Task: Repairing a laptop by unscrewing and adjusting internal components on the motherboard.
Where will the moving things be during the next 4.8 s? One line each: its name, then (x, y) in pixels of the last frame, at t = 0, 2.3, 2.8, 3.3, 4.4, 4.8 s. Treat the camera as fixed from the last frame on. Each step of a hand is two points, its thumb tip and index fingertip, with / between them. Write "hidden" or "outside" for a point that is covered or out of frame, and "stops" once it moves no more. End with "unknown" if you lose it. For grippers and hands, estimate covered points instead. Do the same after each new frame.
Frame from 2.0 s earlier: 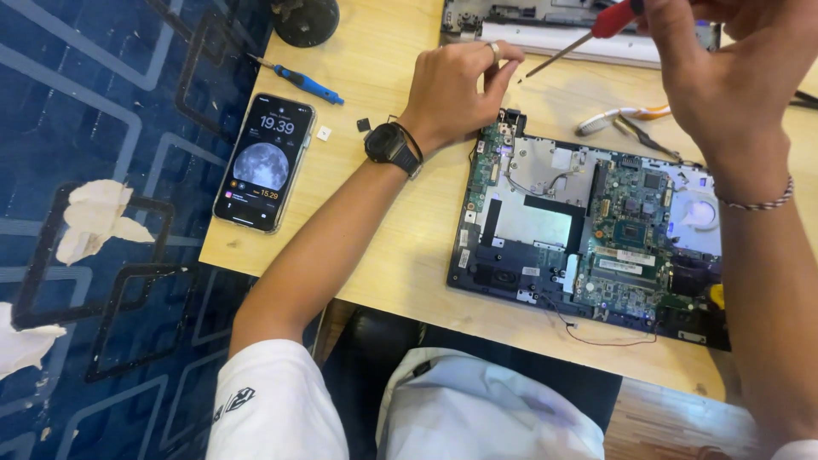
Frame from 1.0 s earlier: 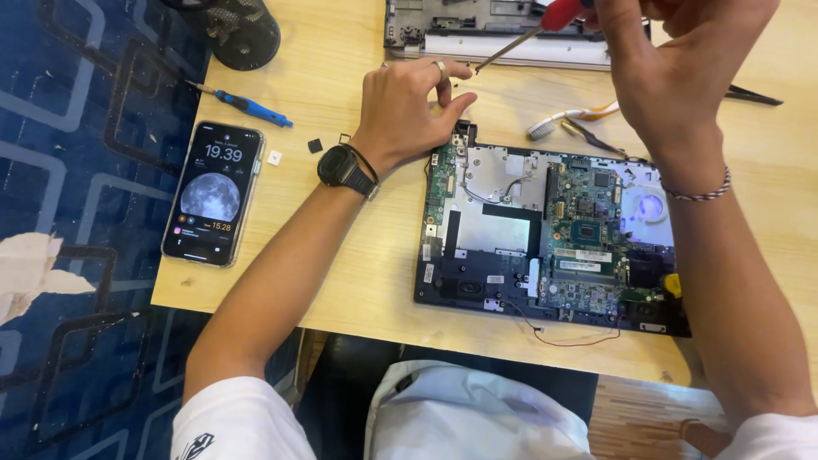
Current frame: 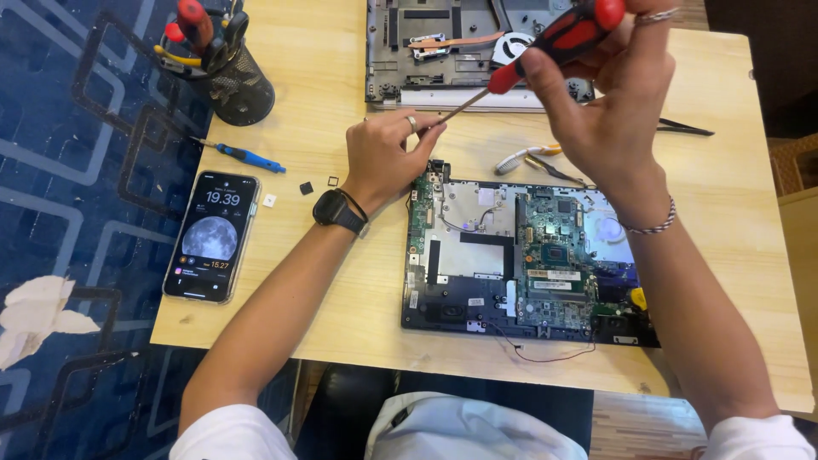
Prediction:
red and black screwdriver: (514, 73) hidden hidden (647, 126) (626, 204) (618, 207)
tiny black screw: hidden hidden (442, 117) (528, 161) (534, 251) (531, 254)
left hand: (445, 127)/(439, 124) (448, 126)/(448, 124) (444, 118)/(446, 119) (455, 135)/(457, 126) (461, 143)/(463, 149) (461, 143)/(463, 148)

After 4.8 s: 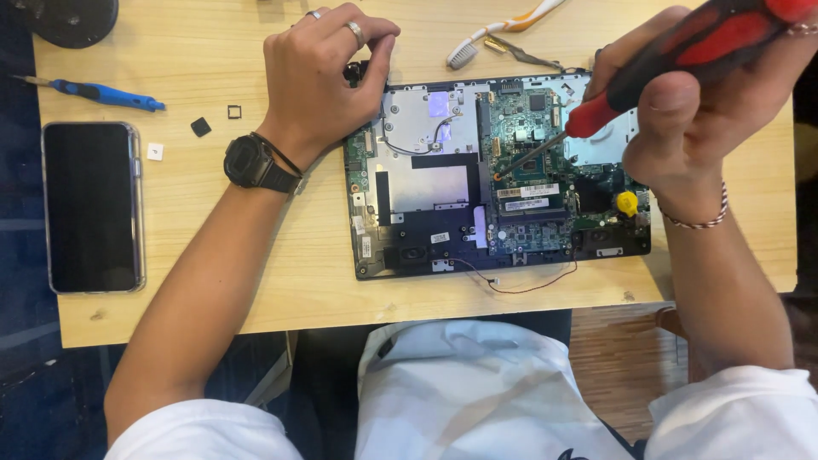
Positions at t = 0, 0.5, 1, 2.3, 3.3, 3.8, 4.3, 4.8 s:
red and black screwdriver: (606, 105) (605, 106) (660, 74) (678, 64) (699, 19) (698, 25) (662, 80) (727, 53)
tiny black screw: (496, 176) (496, 173) (459, 90) hidden hidden hidden hidden hidden
left hand: (389, 34)/(392, 41) (389, 33)/(392, 40) (477, 117)/(465, 80) (455, 94)/(451, 97) (443, 70)/(447, 63) (446, 79)/(447, 71) (466, 102)/(470, 94) (456, 96)/(459, 87)
right hand: (661, 92)/outside (658, 86)/outside (769, 95)/outside (801, 81)/outside outside outside (798, 123)/outside outside

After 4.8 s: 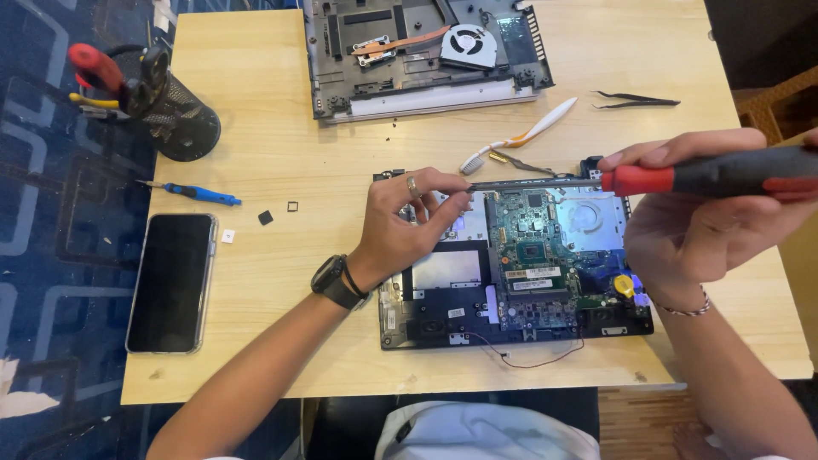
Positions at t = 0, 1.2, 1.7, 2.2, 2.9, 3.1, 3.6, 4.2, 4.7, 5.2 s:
red and black screwdriver: (649, 179) (664, 207) (613, 254) (603, 258) (594, 253) (591, 247) (576, 191) (585, 230) (579, 235) (560, 228)
tiny black screw: hidden (502, 218) (501, 259) (498, 258) (497, 256) (499, 256) hidden hidden hidden hidden
left hand: (466, 199)/(468, 193) (480, 228)/(482, 214) (473, 223)/(471, 218) (472, 222)/(472, 217) (472, 221)/(472, 216) (493, 233)/(490, 219) (517, 243)/(538, 251) (538, 261)/(542, 245) (552, 251)/(552, 240) (496, 251)/(485, 264)
right hand: (761, 199)/(789, 134) (774, 223)/(745, 189) (686, 279)/(709, 225) (666, 284)/(683, 236) (656, 255)/(676, 231) (630, 260)/(672, 223) (541, 232)/(562, 140) (649, 225)/(577, 223) (578, 223)/(565, 180) (522, 267)/(558, 202)

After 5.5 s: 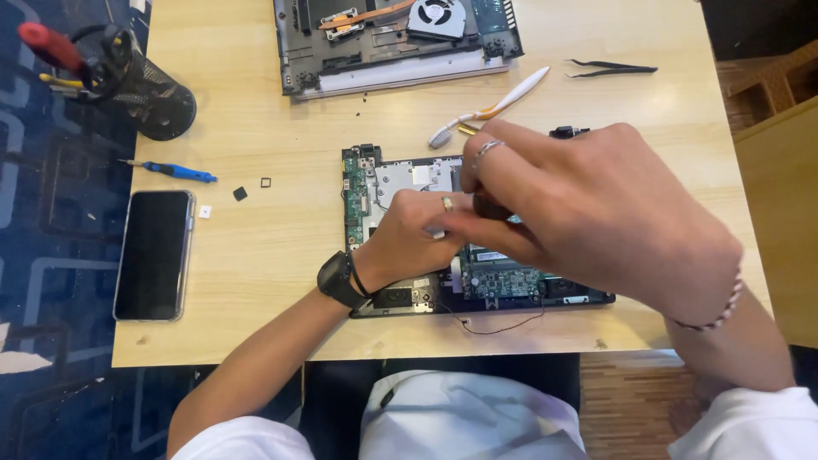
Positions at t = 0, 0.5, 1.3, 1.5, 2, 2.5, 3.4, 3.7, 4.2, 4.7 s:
red and black screwdriver: (489, 204) (484, 193) (491, 195) (498, 195) (502, 197) (495, 227) (492, 205) (494, 192) (462, 74) (404, 94)
left hand: (465, 218)/(480, 221) (454, 226)/(484, 218) (468, 224)/(470, 232) (484, 225)/(476, 229) (487, 233)/(493, 210) (455, 242)/(481, 237) (474, 221)/(491, 207) (471, 220)/(464, 232) (337, 99)/(342, 75) (332, 118)/(336, 108)
right hand: (441, 224)/(495, 187) (448, 221)/(470, 157) (455, 224)/(496, 162) (548, 206)/(489, 201) (541, 203)/(531, 185) (504, 242)/(480, 222) (522, 206)/(489, 191) (458, 190)/(518, 157) (470, 80)/(509, 31) (413, 103)/(425, 73)

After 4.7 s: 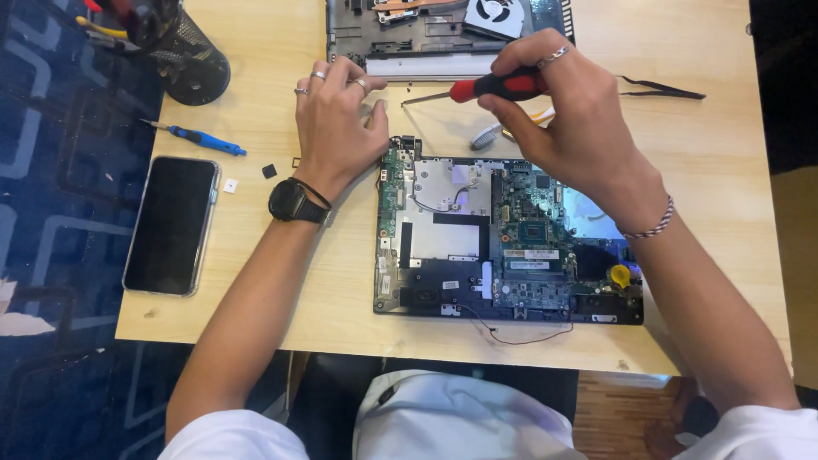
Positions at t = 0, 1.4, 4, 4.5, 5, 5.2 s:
red and black screwdriver: (476, 88) (532, 48) (707, 107) (700, 98) (694, 89) (691, 85)
tiny black screw: (404, 103) hidden hidden hidden hidden (592, 141)
left hand: (377, 104)/(381, 93) (389, 77)/(391, 81) (592, 129)/(590, 134) (590, 136)/(585, 144) (597, 105)/(583, 135) (583, 67)/(574, 115)
right hand: (482, 99)/(504, 69) (566, 34)/(608, 12) (797, 105)/(751, 95) unknown

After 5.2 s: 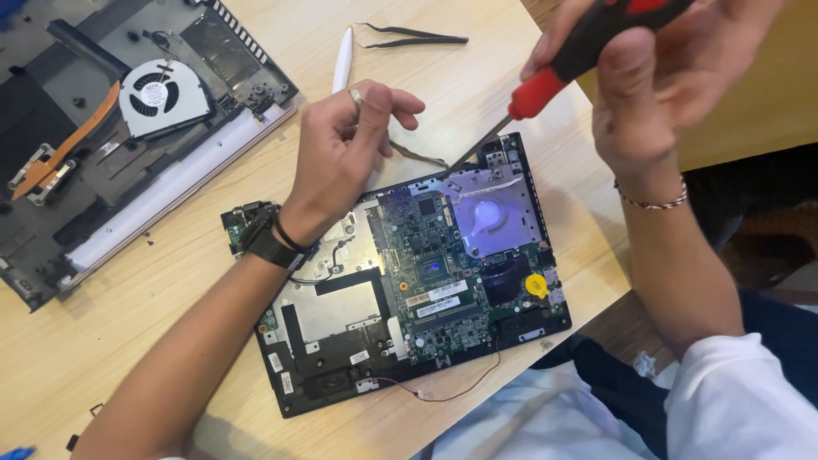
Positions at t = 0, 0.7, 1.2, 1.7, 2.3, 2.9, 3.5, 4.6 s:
red and black screwdriver: (547, 84) (524, 96) (521, 100) (519, 76) (561, 229) (597, 285) (584, 208) (555, 168)
tiny black screw: (447, 172) (455, 185) (447, 190) hidden hidden hidden hidden hidden
left hand: (381, 96)/(419, 116) (369, 91)/(412, 122) (392, 112)/(414, 129) (403, 186)/(397, 159) (401, 335)/(363, 264) (431, 246)/(423, 235) (387, 252)/(393, 245) (370, 268)/(371, 248)
right hand: (638, 47)/outside (576, 60)/outside (583, 65)/outside (614, 32)/(547, 13) (659, 211)/(743, 125) (726, 279)/outside (744, 203)/outside (701, 150)/(752, 58)

